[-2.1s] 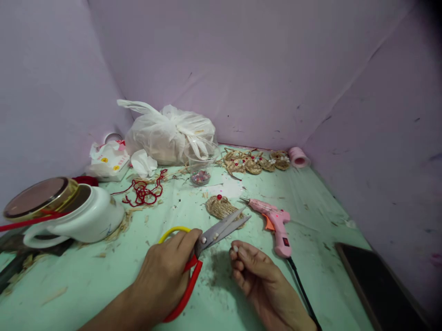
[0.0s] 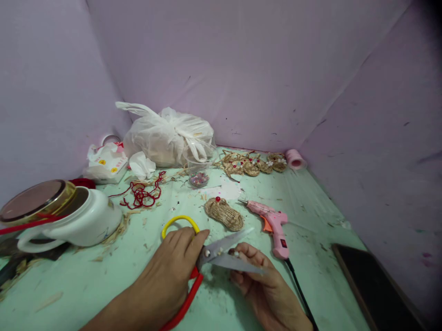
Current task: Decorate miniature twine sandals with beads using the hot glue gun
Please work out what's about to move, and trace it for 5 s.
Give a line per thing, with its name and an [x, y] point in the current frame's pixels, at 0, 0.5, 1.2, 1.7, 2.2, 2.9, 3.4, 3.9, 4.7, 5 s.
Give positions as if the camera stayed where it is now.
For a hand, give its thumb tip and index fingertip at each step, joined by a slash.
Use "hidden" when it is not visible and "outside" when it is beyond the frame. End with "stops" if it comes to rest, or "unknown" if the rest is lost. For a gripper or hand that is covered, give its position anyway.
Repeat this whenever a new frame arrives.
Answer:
scissors with red and yellow handles: [204, 255] [208, 263] [146, 212] [127, 204] [128, 209] [129, 209] [146, 214] [188, 254] [203, 273] [193, 260]
handful of small white beads: [235, 254] hidden hidden hidden hidden hidden [208, 254] [210, 273] hidden hidden
left hand: [184, 262]/[209, 235] [181, 270]/[211, 242] [161, 222]/[162, 212] [147, 210]/[148, 200] [148, 212]/[147, 200] [148, 212]/[148, 200] [162, 219]/[162, 209] [195, 270]/[200, 251] [199, 275]/[210, 270] [188, 265]/[199, 251]
right hand: [240, 259]/[237, 250] [231, 270]/[232, 262] [241, 247]/[237, 247] [162, 276]/[161, 271] [166, 268]/[167, 258] [176, 245]/[176, 242] [216, 245]/[211, 237] [211, 267]/[203, 242] [201, 284]/[215, 285] [209, 259]/[213, 271]

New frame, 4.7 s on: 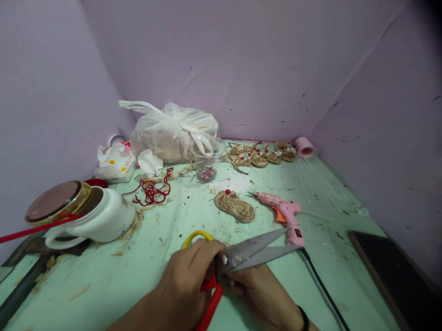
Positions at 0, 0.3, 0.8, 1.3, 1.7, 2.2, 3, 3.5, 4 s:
scissors with red and yellow handles: [220, 264] [209, 251] [214, 246] [215, 248] [215, 250] [205, 236] [205, 236] [215, 246] [215, 247]
left hand: [216, 265]/[226, 261] [205, 256]/[215, 243] [192, 261]/[214, 229] [195, 257]/[215, 232] [188, 257]/[213, 232] [191, 247]/[207, 226] [188, 242]/[208, 219] [195, 245]/[215, 227] [192, 250]/[215, 229]
right hand: [219, 274]/[233, 274] [226, 250]/[229, 261] [236, 246]/[242, 247] [236, 241]/[236, 244] [236, 246]/[237, 247] [242, 237]/[236, 240] [244, 242]/[243, 244] [237, 259]/[244, 255] [239, 260]/[246, 256]

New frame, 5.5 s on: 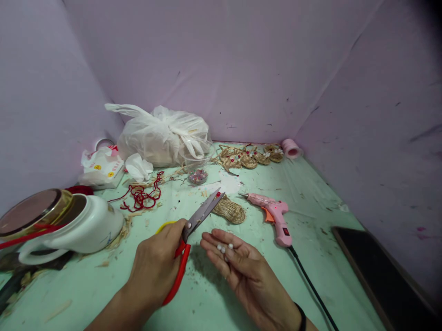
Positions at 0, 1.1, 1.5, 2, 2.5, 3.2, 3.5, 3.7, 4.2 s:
scissors with red and yellow handles: [186, 231] [189, 234] [189, 235] [200, 245] [205, 251] [205, 256] [205, 257] [204, 258] [196, 241]
handful of small white beads: [224, 248] [227, 252] [224, 247] [226, 246] [229, 245] hidden hidden hidden [232, 242]
left hand: [178, 243]/[189, 227] [177, 244]/[190, 231] [180, 244]/[192, 232] [184, 256]/[202, 235] [184, 258]/[208, 234] [186, 259]/[208, 238] [184, 260]/[209, 241] [185, 262]/[208, 244] [182, 250]/[201, 228]
right hand: [225, 249]/[216, 233] [229, 238]/[219, 250] [224, 249]/[221, 240] [229, 245]/[229, 241] [228, 250]/[231, 243] [229, 258]/[231, 252] [231, 263]/[235, 254] [232, 266]/[236, 253] [234, 246]/[233, 237]

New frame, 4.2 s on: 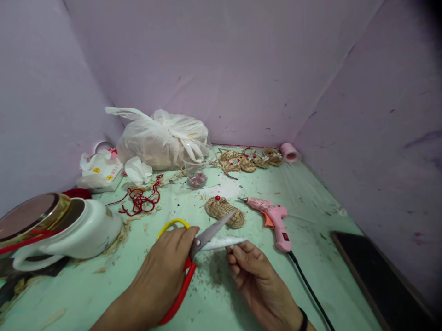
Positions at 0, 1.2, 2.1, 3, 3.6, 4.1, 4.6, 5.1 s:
scissors with red and yellow handles: [195, 246] [203, 256] [203, 259] [177, 230] [151, 220] stops
handful of small white beads: [231, 247] [228, 253] hidden [227, 259] [225, 260] [224, 263] [217, 265] [201, 260]
left hand: [180, 256]/[200, 232] [183, 258]/[205, 239] [178, 265]/[204, 243] [171, 242]/[180, 227] [153, 229]/[149, 226] [184, 245]/[183, 257] [210, 264]/[206, 252] [195, 257]/[206, 253]
right hand: [233, 252]/[233, 243] [236, 262]/[232, 251] [236, 261]/[235, 258] [235, 244]/[218, 232] [230, 278]/[217, 233] [229, 287]/[215, 233] [226, 285]/[216, 238] [175, 312]/[159, 277]

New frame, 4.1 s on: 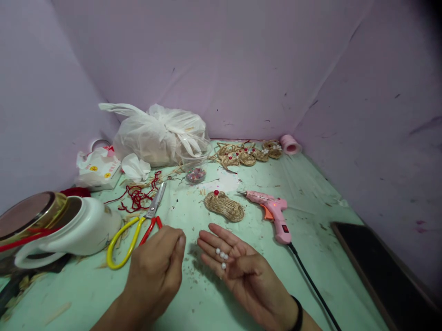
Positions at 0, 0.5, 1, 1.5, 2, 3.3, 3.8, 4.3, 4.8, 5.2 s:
pink hot glue gun: [273, 206] [273, 206] [273, 206] [273, 206] [273, 206] [281, 241] [280, 241] [278, 242] [282, 239] [282, 209]
miniature twine sandal with red bead: [224, 206] [224, 206] [224, 206] [225, 222] [227, 242] [228, 242] [230, 241] [233, 238] [234, 238] [230, 245]
handful of small white beads: [222, 257] [216, 258] [200, 254] [185, 250] hidden hidden hidden hidden hidden [196, 220]
left hand: [183, 240]/[183, 251] [209, 258]/[206, 246] [195, 251]/[205, 247] [192, 233]/[197, 227] [216, 216]/[213, 217] [219, 223]/[212, 235] [222, 224]/[215, 236] [225, 222]/[218, 234] [225, 222]/[217, 234] [205, 206]/[208, 210]
right hand: [228, 279]/[214, 227] [225, 278]/[214, 232] [175, 304]/[158, 271] [239, 232]/[227, 237] [279, 221]/[292, 236] [286, 252]/[266, 237] unknown

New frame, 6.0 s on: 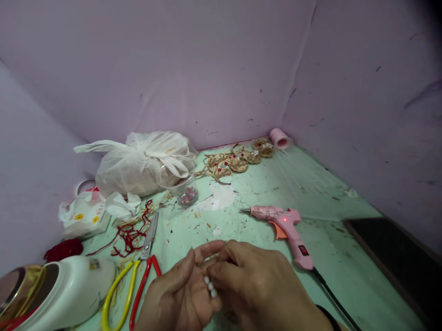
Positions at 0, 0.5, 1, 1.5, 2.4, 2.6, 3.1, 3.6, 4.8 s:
single white bead: hidden [221, 270] [219, 270] [221, 269] [234, 250] [233, 249] hidden hidden hidden
left hand: [200, 249]/[219, 245] [217, 260]/[225, 266] [222, 268]/[219, 282] [223, 265]/[225, 286] [222, 254]/[223, 254] [221, 254]/[223, 255] [223, 255]/[225, 258] [223, 255]/[225, 256] [206, 266]/[225, 257]
right hand: [225, 279]/[208, 280] [221, 272]/[215, 273] [225, 275]/[221, 275] [230, 273]/[218, 274] [239, 246]/[234, 249] [237, 249]/[233, 252] [240, 248]/[231, 255] [237, 248]/[227, 251] [227, 300]/[214, 301]

